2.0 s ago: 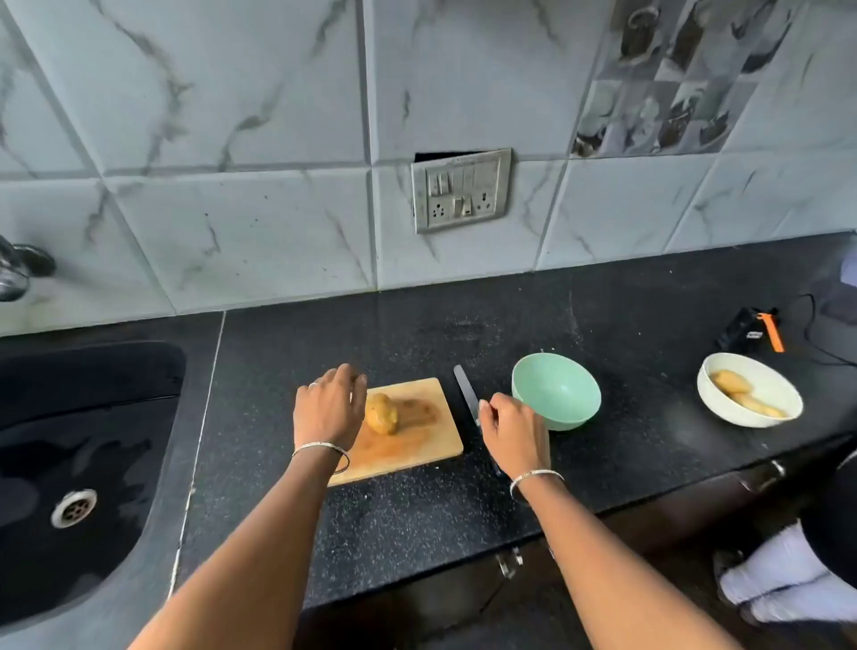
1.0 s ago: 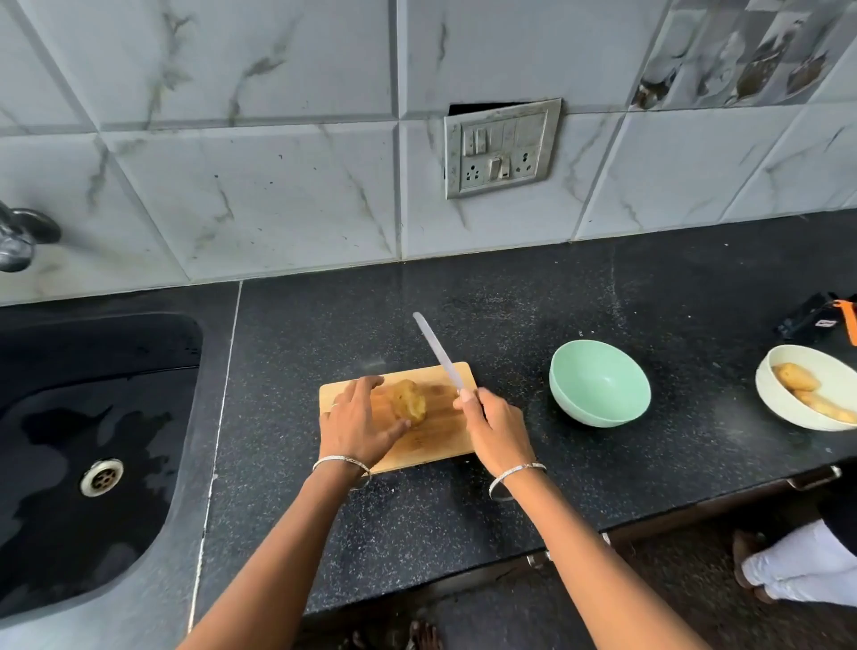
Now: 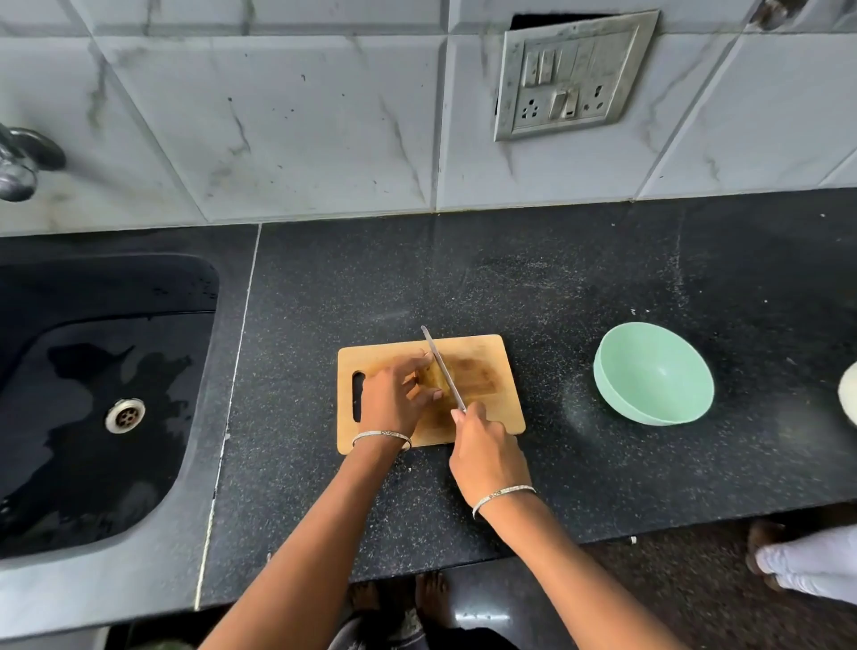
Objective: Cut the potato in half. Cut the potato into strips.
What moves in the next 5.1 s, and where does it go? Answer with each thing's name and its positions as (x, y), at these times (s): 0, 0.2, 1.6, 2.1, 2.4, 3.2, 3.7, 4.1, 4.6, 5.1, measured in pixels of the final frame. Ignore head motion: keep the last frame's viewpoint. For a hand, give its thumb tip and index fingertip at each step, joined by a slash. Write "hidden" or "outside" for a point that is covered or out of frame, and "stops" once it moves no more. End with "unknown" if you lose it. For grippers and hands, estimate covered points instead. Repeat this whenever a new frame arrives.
knife with dark handle: (453, 385) (443, 369) (435, 384) (429, 394) (444, 410) (490, 408) (476, 348) (500, 323) (456, 366) (440, 399)
yellow-brown potato: (437, 377) (434, 375) (432, 375) (429, 376) (430, 377) (429, 385) (412, 389) stops
yellow potato half: hidden hidden hidden hidden hidden (453, 371) (445, 366) (485, 356) (470, 374) (470, 374)
left hand: (438, 395)/(429, 359) (434, 395)/(430, 359) (428, 397)/(426, 361) (428, 398)/(424, 363) (428, 400)/(424, 364) (442, 412)/(433, 365) (422, 406)/(416, 368) (427, 416)/(420, 378) (426, 416)/(425, 372) (427, 414)/(424, 372)
right hand: (456, 408)/(466, 421) (447, 390)/(453, 404) (439, 399)/(451, 408) (438, 405)/(449, 409) (440, 416)/(453, 425) (496, 425)/(505, 445) (437, 375)/(467, 371) (485, 370)/(504, 355) (456, 394)/(465, 394) (451, 414)/(455, 445)

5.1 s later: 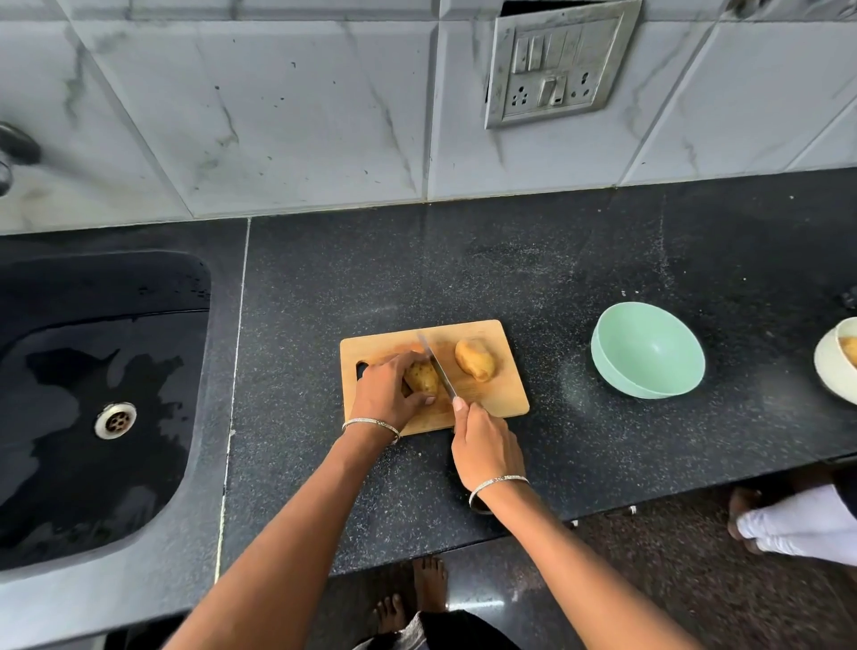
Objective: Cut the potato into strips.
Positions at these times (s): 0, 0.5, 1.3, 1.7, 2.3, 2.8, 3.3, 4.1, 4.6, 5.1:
knife with dark handle: (447, 383) (439, 372) (468, 423) (453, 394) (453, 395) (447, 389) (434, 368) (447, 401) (483, 414) (449, 392)
left hand: (434, 399)/(428, 358) (430, 399)/(427, 361) (426, 401)/(440, 372) (429, 404)/(418, 349) (430, 399)/(425, 350) (432, 399)/(417, 356) (427, 399)/(419, 357) (424, 397)/(438, 369) (431, 400)/(430, 357) (431, 398)/(416, 365)
right hand: (459, 397)/(464, 427) (447, 381)/(451, 412) (482, 437)/(485, 463) (466, 404)/(469, 437) (465, 404)/(465, 432) (458, 397)/(458, 432) (447, 378)/(448, 408) (455, 407)/(461, 433) (508, 423)/(517, 452) (464, 399)/(469, 433)

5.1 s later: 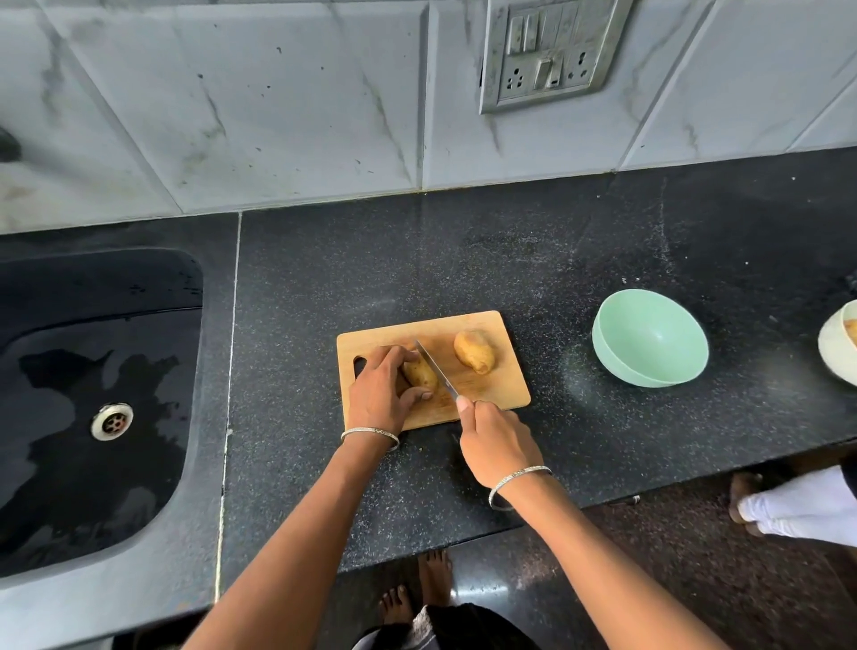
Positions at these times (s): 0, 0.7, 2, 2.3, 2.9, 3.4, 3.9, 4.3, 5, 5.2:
knife with dark handle: (449, 386) (440, 385) (462, 409) (488, 376) (440, 383) (424, 365) (427, 376) (438, 396) (454, 408) (483, 425)
left hand: (430, 392)/(415, 359) (429, 392)/(415, 359) (428, 391)/(433, 362) (430, 391)/(427, 352) (432, 391)/(411, 363) (419, 386)/(409, 365) (422, 387)/(411, 366) (426, 392)/(408, 366) (426, 393)/(434, 370) (427, 394)/(436, 370)
right hand: (464, 392)/(470, 427) (450, 395)/(458, 424) (478, 416)/(489, 444) (511, 375)/(526, 409) (454, 396)/(460, 425) (432, 375)/(438, 399) (433, 386)/(441, 406) (444, 410)/(454, 431) (468, 424)/(481, 442) (508, 430)/(537, 468)

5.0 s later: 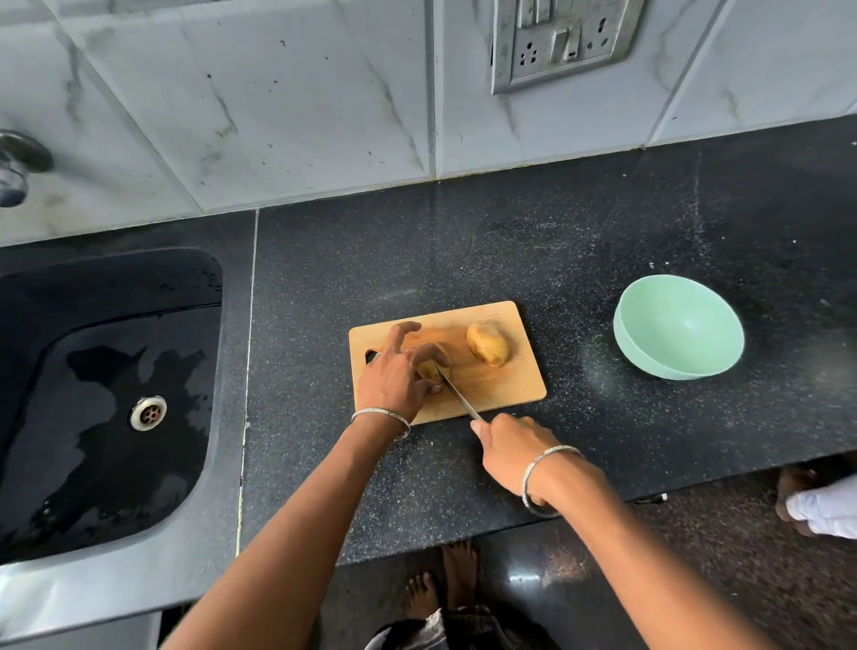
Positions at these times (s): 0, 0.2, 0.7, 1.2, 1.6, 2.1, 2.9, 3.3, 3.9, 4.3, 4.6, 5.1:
knife with dark handle: (465, 402) (491, 420) (448, 379) (446, 382) (442, 382) (447, 396) (444, 396) (441, 393) (443, 394) (437, 385) stops
left hand: (437, 387)/(444, 363) (438, 388)/(447, 364) (433, 393)/(418, 360) stops
right hand: (477, 419)/(493, 437) (518, 425)/(548, 466) (460, 390)/(473, 422) (457, 394)/(467, 420) (450, 393)/(462, 417) (452, 408)/(464, 430) (455, 413)/(468, 433) (452, 410)/(467, 427) (454, 409)/(467, 427) (443, 396)/(459, 415) stops

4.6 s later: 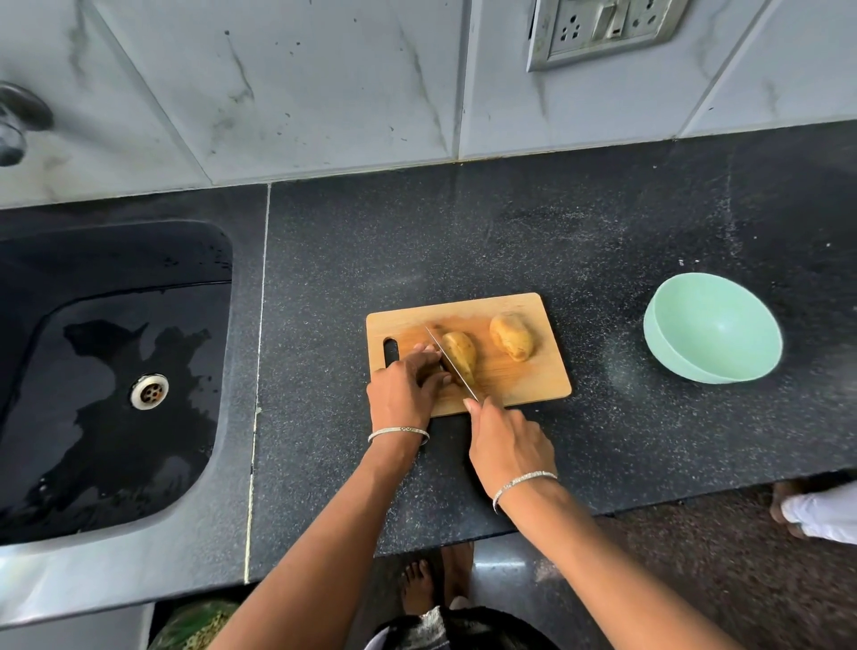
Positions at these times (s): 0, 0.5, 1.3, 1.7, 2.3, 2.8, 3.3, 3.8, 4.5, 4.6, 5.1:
knife with dark handle: (462, 381) (462, 380) (524, 449) (502, 366) (473, 319) (469, 316) (462, 318) (495, 353) (488, 370) stops
left hand: (448, 372)/(439, 352) (454, 376)/(438, 352) (453, 377)/(435, 350) (452, 378)/(468, 330) (450, 367)/(450, 335) (442, 370)/(431, 336) (443, 373)/(435, 328) (454, 370)/(461, 332) (444, 373)/(437, 329) (443, 373)/(434, 331) (458, 365)/(459, 327)
right hand: (468, 394)/(484, 409) (469, 393)/(482, 410) (548, 462)/(567, 510) (486, 415)/(508, 412) (482, 367)/(488, 366) (480, 353)/(482, 357) (477, 352)/(479, 357) (497, 370)/(499, 395) (496, 387)/(496, 414) (490, 390)/(492, 416) (493, 384)/(489, 411)

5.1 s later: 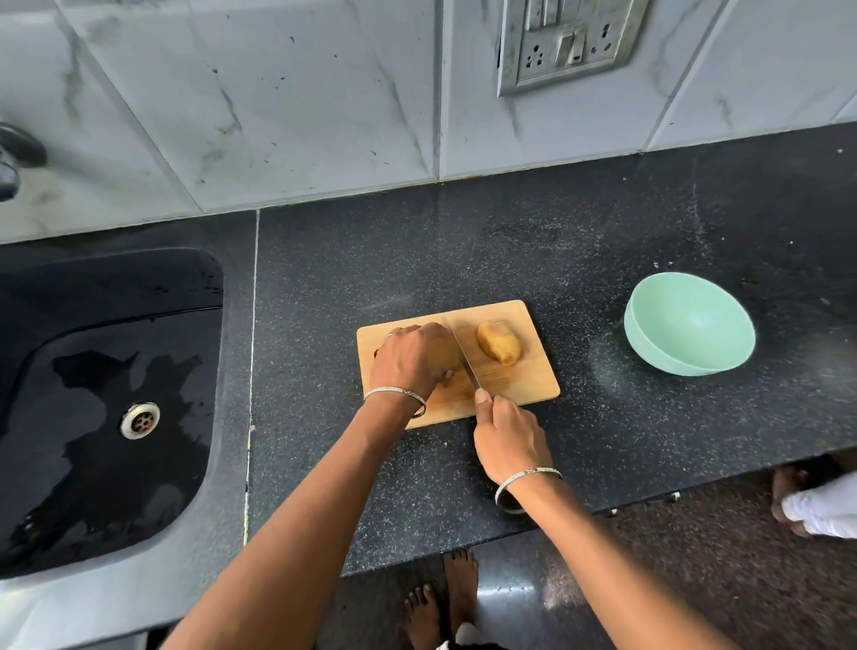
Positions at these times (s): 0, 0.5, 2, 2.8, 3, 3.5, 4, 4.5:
knife with dark handle: (471, 373) (466, 367) (474, 397) (508, 394) (497, 394) (481, 388) (470, 388) (466, 382)
left hand: (448, 372)/(447, 334) (446, 365)/(448, 344) (444, 362)/(469, 356) (448, 371)/(464, 341) (453, 377)/(457, 335) (452, 379)/(447, 332) (442, 369)/(439, 342) (441, 368)/(440, 344)
right hand: (483, 387)/(480, 415) (474, 381)/(475, 413) (482, 410)/(484, 434) (522, 414)/(519, 443) (511, 414)/(509, 444) (492, 407)/(491, 442) (478, 404)/(481, 433) (471, 398)/(476, 428)

